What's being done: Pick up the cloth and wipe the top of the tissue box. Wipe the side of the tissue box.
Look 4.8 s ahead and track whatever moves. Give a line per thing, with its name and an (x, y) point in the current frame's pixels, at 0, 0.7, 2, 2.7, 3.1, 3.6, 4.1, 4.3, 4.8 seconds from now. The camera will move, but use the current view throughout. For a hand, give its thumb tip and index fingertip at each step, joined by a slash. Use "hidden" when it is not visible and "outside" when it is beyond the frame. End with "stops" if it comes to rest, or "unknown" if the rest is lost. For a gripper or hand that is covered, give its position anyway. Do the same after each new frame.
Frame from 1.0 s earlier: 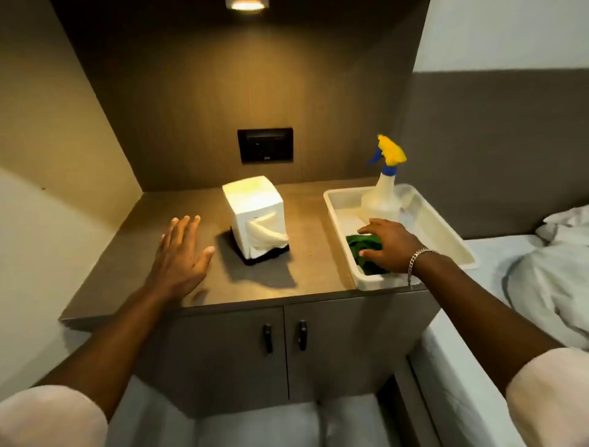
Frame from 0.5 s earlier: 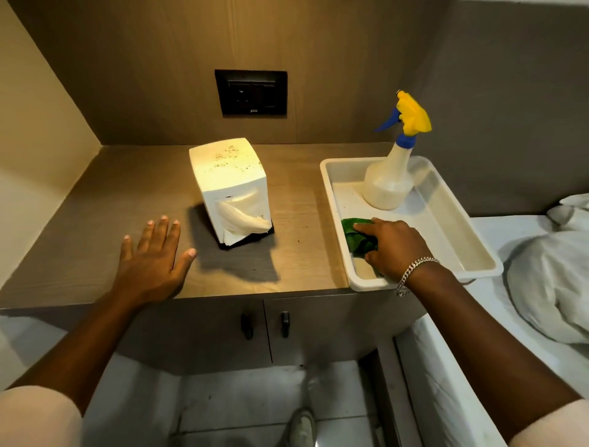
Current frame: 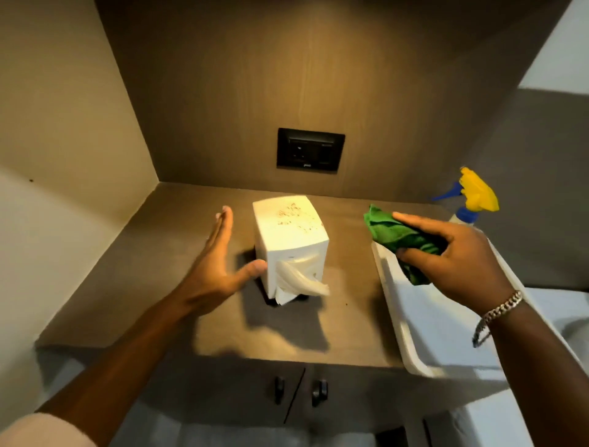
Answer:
green cloth: (403, 241) (335, 204) (294, 236) (343, 275) (387, 288) (355, 283) (349, 279) (320, 296) (322, 296)
white tissue box: (290, 247) (303, 250) (299, 249) (303, 251) (297, 262) (298, 280) (296, 277) (302, 277) (302, 272)
left hand: (264, 264)/(227, 205) (281, 264)/(278, 186) (280, 262)/(296, 188) (285, 261)/(304, 185) (287, 265)/(340, 214) (334, 244)/(358, 228) (332, 245)/(354, 227) stops
right hand: (402, 252)/(395, 214) (337, 209)/(324, 175) (320, 258)/(285, 233) (370, 299)/(332, 270) (388, 289)/(398, 254) (348, 279)/(369, 256) (338, 301)/(354, 266) (307, 327)/(312, 285) (322, 299)/(341, 273)

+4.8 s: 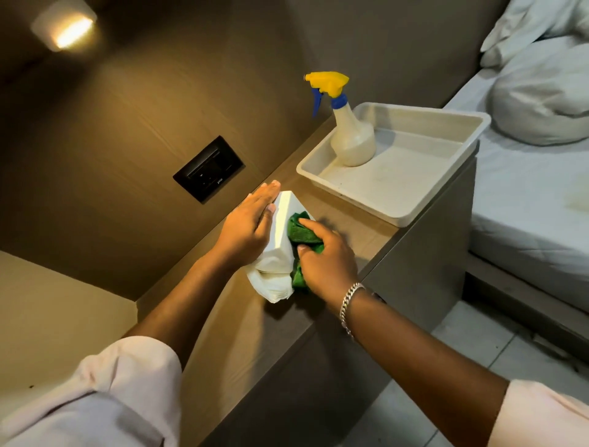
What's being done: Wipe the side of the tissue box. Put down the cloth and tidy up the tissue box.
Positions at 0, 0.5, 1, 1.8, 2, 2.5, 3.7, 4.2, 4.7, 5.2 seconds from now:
green cloth: (302, 241) (303, 359) (379, 246) (368, 207) (324, 223) (279, 274) (323, 236) (371, 181) (403, 140) (403, 140)
white tissue box: (281, 244) (285, 245) (279, 245) (276, 261) (278, 265) (273, 264) (275, 262) (279, 260) (275, 244) (271, 245)
left hand: (272, 206)/(277, 183) (277, 206)/(278, 187) (290, 233)/(258, 193) (267, 217)/(244, 199) (272, 219)/(271, 188) (275, 221)/(276, 187) (263, 219)/(249, 192) (259, 221)/(240, 212) (302, 248)/(258, 274) (227, 269)/(248, 245)
right hand: (303, 243)/(299, 216) (317, 325)/(286, 305) (355, 257)/(339, 224) (319, 259)/(303, 227) (308, 256)/(300, 220) (301, 273)/(302, 237) (341, 230)/(302, 205) (378, 208)/(351, 189) (261, 181)/(265, 187) (279, 218)/(275, 224)

